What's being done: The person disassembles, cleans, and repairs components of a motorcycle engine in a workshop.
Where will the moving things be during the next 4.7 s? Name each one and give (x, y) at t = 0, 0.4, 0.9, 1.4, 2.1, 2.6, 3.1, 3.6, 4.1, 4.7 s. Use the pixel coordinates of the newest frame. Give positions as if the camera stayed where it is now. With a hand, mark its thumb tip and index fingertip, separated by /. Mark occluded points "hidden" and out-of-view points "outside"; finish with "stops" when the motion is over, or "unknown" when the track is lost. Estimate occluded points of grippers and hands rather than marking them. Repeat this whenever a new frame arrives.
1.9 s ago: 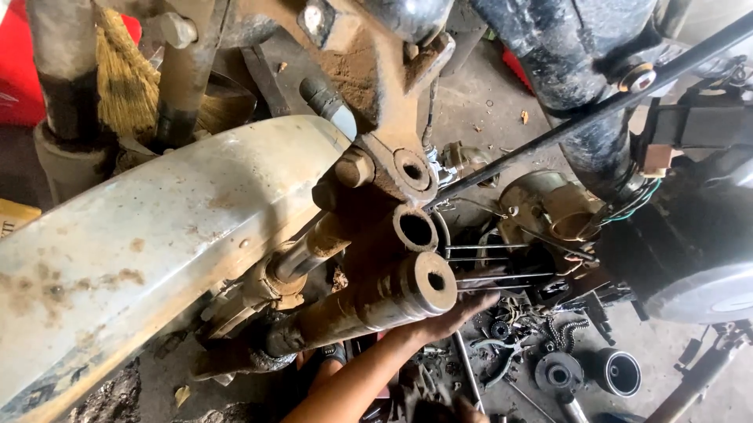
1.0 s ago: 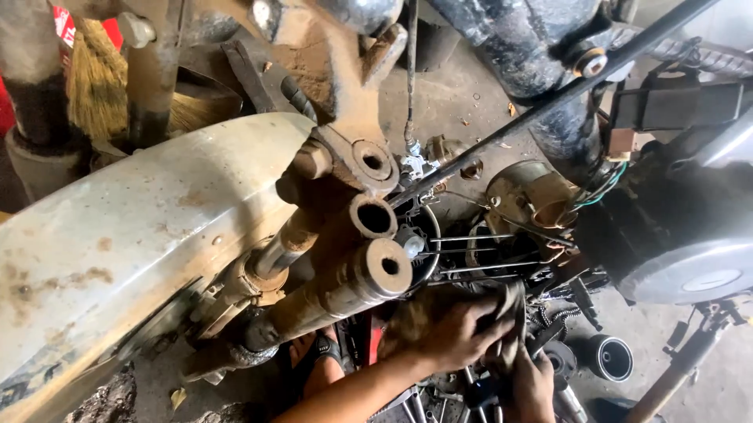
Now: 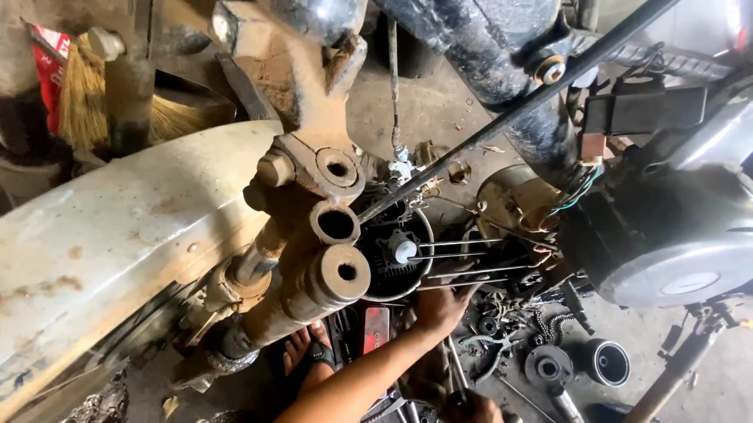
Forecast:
blue-handled scraper knife: hidden hidden hidden (597, 344) (584, 305) (582, 307) (577, 306) (564, 338) (500, 368) (508, 347)
left hand: (480, 281)/(468, 266) (483, 281)/(469, 269) (482, 277)/(477, 263) (483, 277)/(479, 263) (485, 278)/(481, 261) (486, 277)/(483, 261) (482, 273)/(477, 260) (479, 298)/(490, 273) (481, 321)/(493, 254) (480, 294)/(488, 273)
right hand: (448, 402)/(453, 394) (448, 399)/(451, 391) (447, 397)/(452, 390) (594, 328)/(585, 324) (577, 300)/(585, 315) (578, 300)/(583, 318) (570, 297)/(577, 318) (571, 300)/(559, 314) (489, 360)/(493, 353) (526, 317)/(518, 301)

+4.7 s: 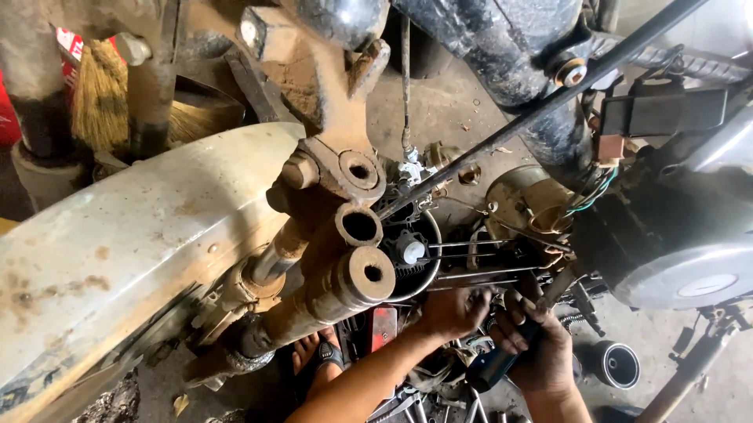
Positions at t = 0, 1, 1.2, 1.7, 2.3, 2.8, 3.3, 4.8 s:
dirty gray rag: (438, 370) (438, 370) (438, 370) (456, 352) (456, 347) (462, 358) (451, 307) (450, 332)
blue-handled scraper knife: (515, 338) (503, 336) (497, 355) (493, 371) (500, 370) (495, 371) (474, 349) (487, 361)
left hand: (485, 286)/(493, 265) (487, 310)/(501, 309) (467, 305)/(478, 292) (427, 375)/(438, 360) (446, 350)/(448, 337) (461, 330)/(460, 338) (467, 270)/(474, 252) (471, 281)/(479, 259)
right hand: (533, 309)/(525, 293) (517, 308)/(501, 276) (506, 321)/(491, 287) (470, 371)/(469, 359) (476, 354)/(480, 352) (486, 355)/(492, 361) (468, 311)/(467, 308) (479, 330)/(480, 328)

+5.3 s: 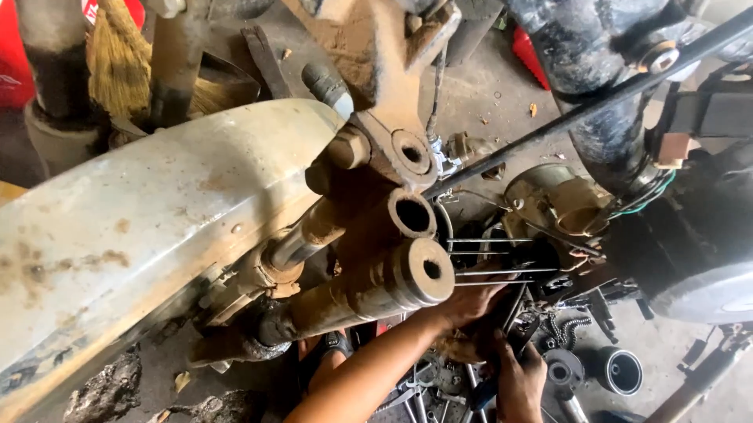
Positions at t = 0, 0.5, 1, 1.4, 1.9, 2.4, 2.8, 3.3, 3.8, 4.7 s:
dirty gray rag: (476, 335) (475, 338) (557, 321) (550, 318) (553, 317) (540, 313) (530, 324) (514, 326) (526, 317) (497, 378)
blue-handled scraper knife: (504, 370) (505, 376) (555, 399) (559, 374) (573, 398) (560, 395) (554, 392) (537, 383) (534, 383) (511, 384)
left hand: (505, 288)/(515, 272) (480, 302)/(500, 285) (573, 324)/(558, 290) (566, 304)/(546, 261) (561, 338)/(553, 316) (549, 347)/(542, 317) (529, 349)/(534, 318) (518, 326)/(510, 306) (520, 336)/(524, 324) (510, 354)/(514, 346)
right hand: (497, 335)/(495, 336) (501, 346)/(498, 341) (574, 361)/(563, 359) (573, 333)/(557, 328) (561, 373)/(564, 354) (549, 362)/(545, 355) (540, 363)/(537, 358) (527, 354)/(528, 346) (523, 356)/(522, 350) (497, 375)/(495, 370)

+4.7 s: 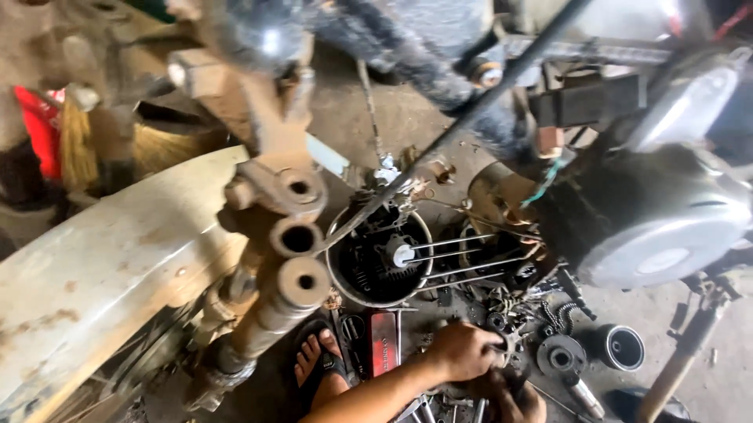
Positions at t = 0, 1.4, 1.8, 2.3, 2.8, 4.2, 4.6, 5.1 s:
dirty gray rag: (488, 378) (625, 411) (604, 383) (549, 410) (515, 396) (490, 388) stops
blue-handled scraper knife: (515, 385) outside (673, 422) (683, 419) stops
left hand: (496, 352)/(502, 344) (583, 416)/(583, 402) (582, 393)/(574, 385) (512, 411)/(506, 399) (482, 403)/(474, 385) (457, 395)/(451, 375) stops
right hand: (497, 377)/(496, 373) outside/(629, 410) (635, 353)/(637, 333) (666, 339)/(683, 308) (667, 305)/(691, 277) (665, 286)/(647, 279) (669, 284)/(647, 280) (657, 284)/(638, 279)

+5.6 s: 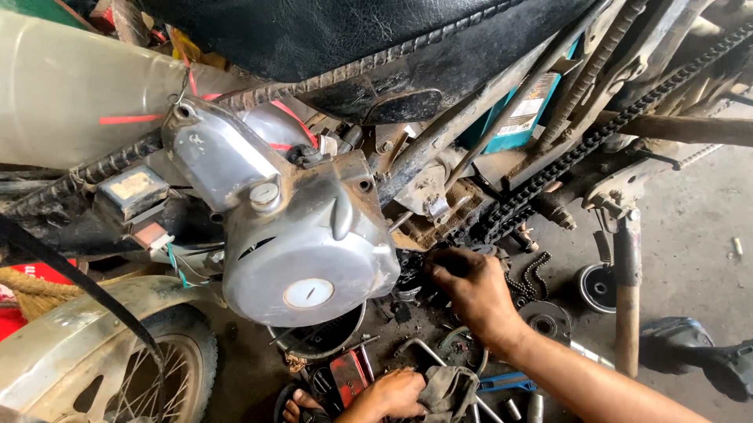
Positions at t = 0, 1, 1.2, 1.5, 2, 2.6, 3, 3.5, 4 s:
dirty gray rag: (448, 392) (447, 390) (448, 390) (448, 390) (447, 391) (434, 386) stops
left hand: (422, 415)/(414, 394) (421, 414)/(412, 395) (421, 415)/(411, 395) (421, 413)/(410, 395) (420, 415)/(410, 395) (435, 372)/(433, 354) (416, 306)/(426, 300) (410, 307)/(412, 299) (410, 307)/(412, 298)
right hand: (429, 269)/(426, 260) (426, 252)/(419, 253) (427, 255)/(419, 255) (423, 273)/(418, 264) (423, 306)/(434, 296) (429, 334)/(433, 314) (430, 331)/(442, 317) (423, 276)/(424, 268) (412, 270)/(410, 270)

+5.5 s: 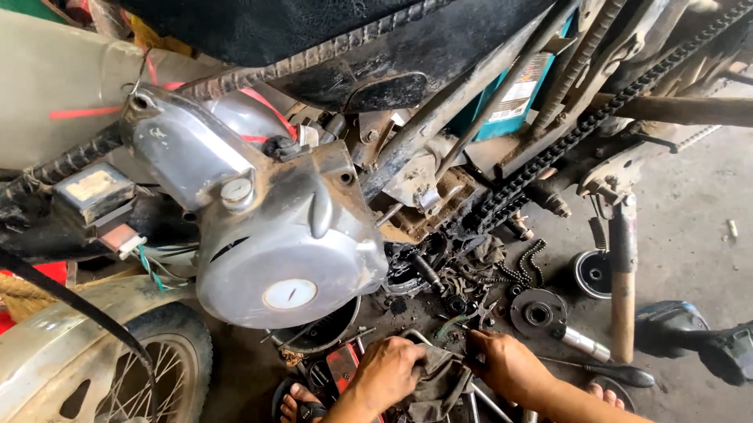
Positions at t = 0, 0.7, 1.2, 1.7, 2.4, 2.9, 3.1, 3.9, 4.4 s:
dirty gray rag: (435, 383) (435, 374) (443, 381) (441, 389) (450, 387) (450, 387) (450, 387) hidden hidden
blue-handled scraper knife: (476, 362) (498, 364) (507, 357) (530, 345) (501, 358) (494, 355) (488, 346) (428, 241) (424, 243)
left hand: (415, 367)/(423, 360) (419, 383)/(405, 361) (437, 377)/(425, 373) (407, 409)/(407, 403) (458, 349)/(457, 350) (451, 345)/(452, 348) (447, 344)/(451, 342) (483, 335)/(450, 260) (486, 336)/(452, 255)
right hand: (468, 361)/(471, 347) (501, 361)/(493, 351) (522, 368)/(508, 339) (535, 365)/(535, 337) (514, 386)/(513, 356) (501, 377)/(496, 359) (510, 374)/(496, 351) (511, 271)/(453, 229) (503, 276)/(459, 228)

